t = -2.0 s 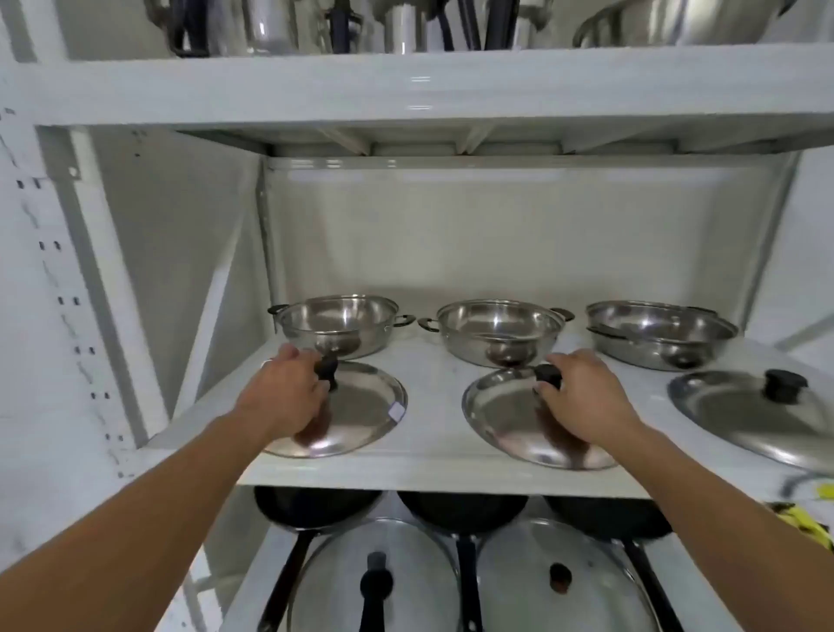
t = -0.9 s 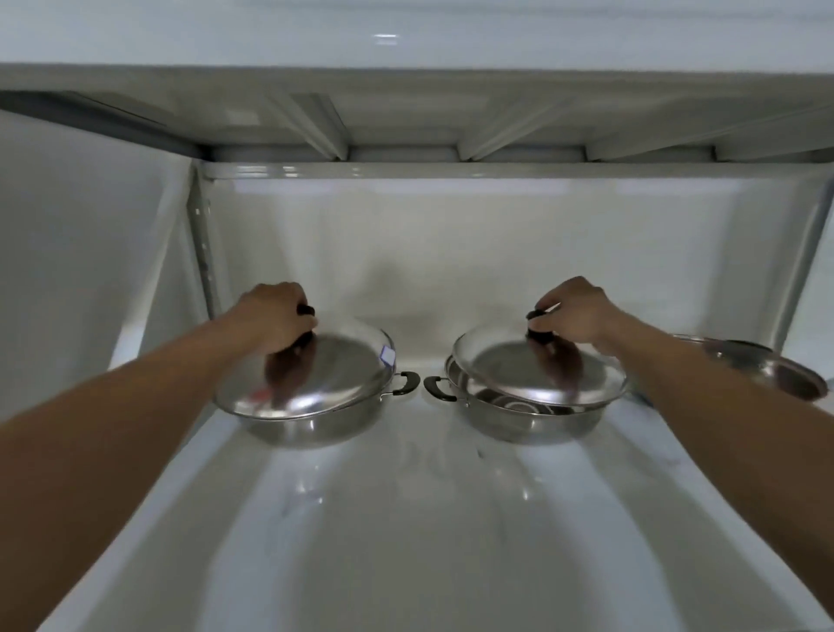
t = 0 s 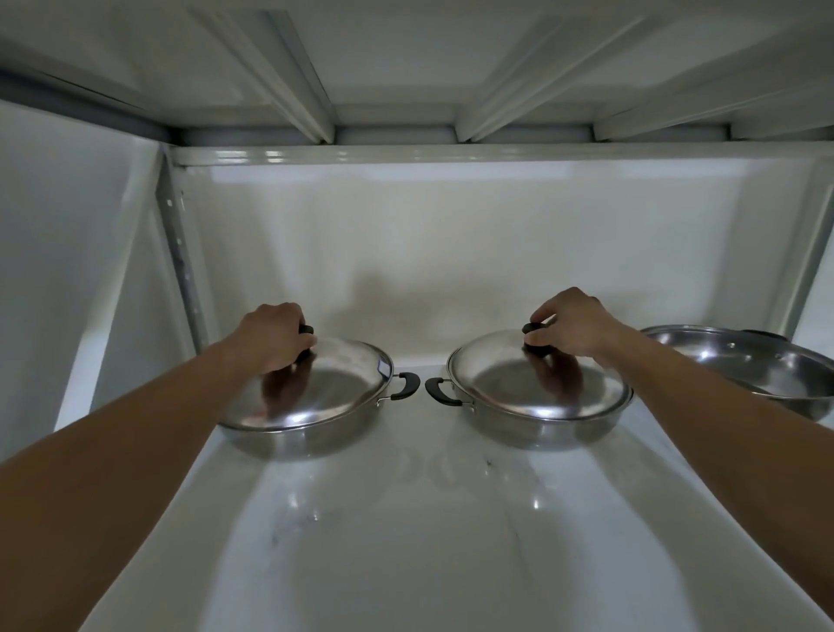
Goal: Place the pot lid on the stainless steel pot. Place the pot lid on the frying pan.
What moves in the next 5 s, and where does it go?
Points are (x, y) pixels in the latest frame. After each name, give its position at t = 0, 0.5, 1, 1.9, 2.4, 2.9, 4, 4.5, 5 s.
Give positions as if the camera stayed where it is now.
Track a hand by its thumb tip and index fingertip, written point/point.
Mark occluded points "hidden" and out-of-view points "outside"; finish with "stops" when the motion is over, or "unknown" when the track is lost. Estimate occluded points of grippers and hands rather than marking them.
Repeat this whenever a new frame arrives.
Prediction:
steel lid with black knob and sticker: (306, 382) (303, 384) (364, 372) (364, 372) (364, 372) (364, 372) hidden hidden hidden
steel lid with black knob: (538, 374) (539, 376) (607, 376) (607, 376) (607, 376) (607, 376) hidden hidden hidden
steel lid with black knob: outside outside outside (776, 341) (737, 357) (734, 360) hidden hidden hidden
left hand: (310, 335)/(293, 330) (318, 339)/(297, 332) (659, 357)/(664, 376) (669, 383)/(685, 386) (666, 380)/(683, 387) (670, 381)/(687, 389) outside outside outside
right hand: (526, 338)/(531, 321) (526, 338)/(540, 332) outside (783, 311)/(782, 306) (740, 325)/(743, 321) (741, 332)/(738, 320) outside outside outside

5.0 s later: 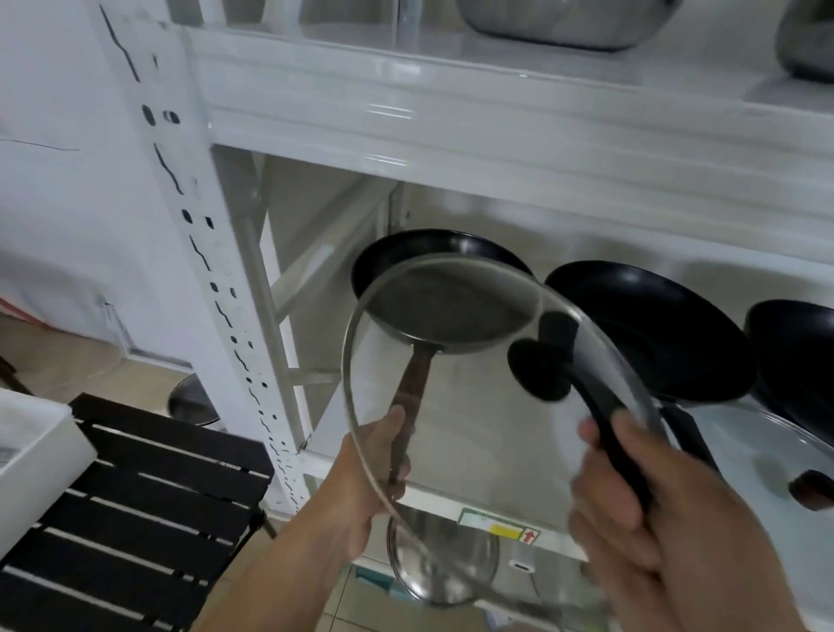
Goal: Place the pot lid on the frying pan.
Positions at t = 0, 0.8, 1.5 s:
glass lid with long black handle: (502, 437) (444, 288) (442, 287)
right hand: (616, 405)/(579, 428) (460, 255)/(450, 261) (459, 257)/(446, 264)

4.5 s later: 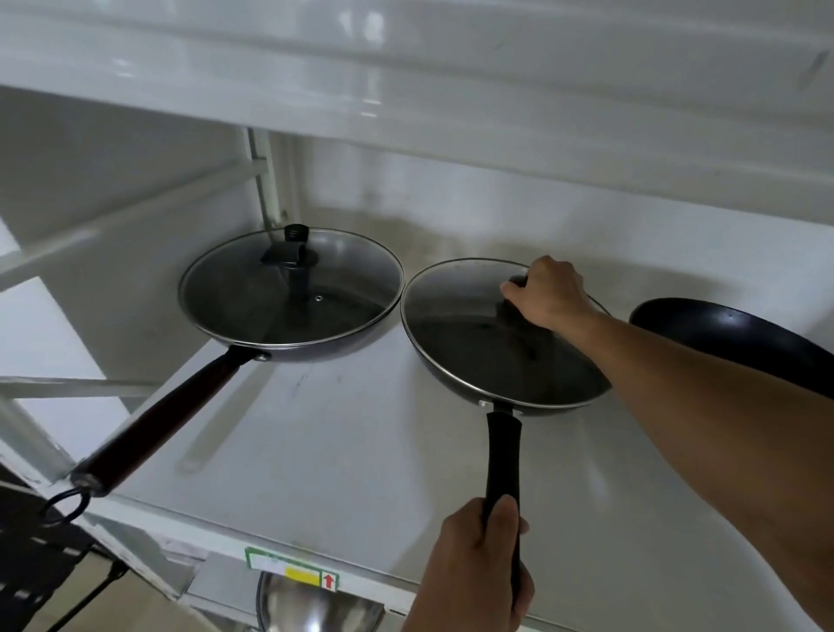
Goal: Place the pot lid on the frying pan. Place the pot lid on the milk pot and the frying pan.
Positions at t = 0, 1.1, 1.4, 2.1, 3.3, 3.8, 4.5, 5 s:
glass lid with brown knob: outside outside outside outside (758, 386) (742, 372) (742, 372) hidden
small steel lid with black knob: (317, 607) (317, 607) (317, 607) (317, 607) (317, 607) (317, 607) (324, 595) (328, 589)
left hand: (504, 495)/(528, 533) outside outside outside outside outside (321, 598)/(330, 568) (336, 579)/(331, 569)
right hand: (505, 285)/(531, 295) outside outside outside (761, 341)/(786, 341) outside outside (475, 612)/(493, 621)

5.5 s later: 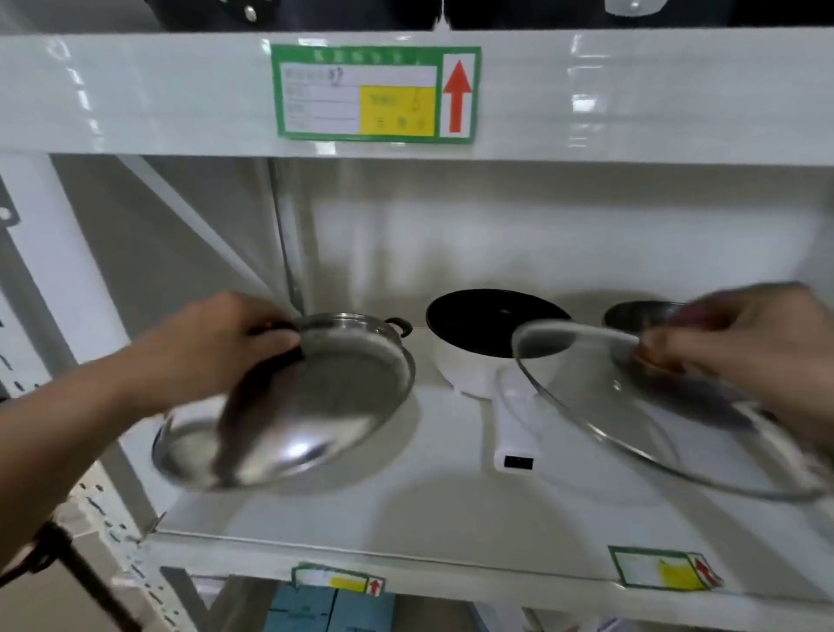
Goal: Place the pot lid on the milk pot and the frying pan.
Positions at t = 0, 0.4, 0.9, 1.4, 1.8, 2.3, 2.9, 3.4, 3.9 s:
small steel lid with black knob: (287, 405) (321, 352) (328, 360) (327, 364) (324, 364) (322, 365) (319, 347) stops
glass lid with gold crown knob: (667, 409) (516, 306) (504, 304) (500, 317) stops
left hand: (298, 336)/(298, 345) (316, 302)/(307, 309) (326, 309)/(317, 316) (331, 315)/(321, 316) (332, 317)/(322, 319) (331, 319)/(325, 321) (363, 293)/(324, 253) outside outside
right hand: (636, 346)/(649, 330) (508, 277)/(524, 280) (492, 270)/(512, 273) (484, 286)/(503, 287) (486, 292)/(510, 289) (489, 297)/(514, 285) (582, 247)/(604, 246) outside outside

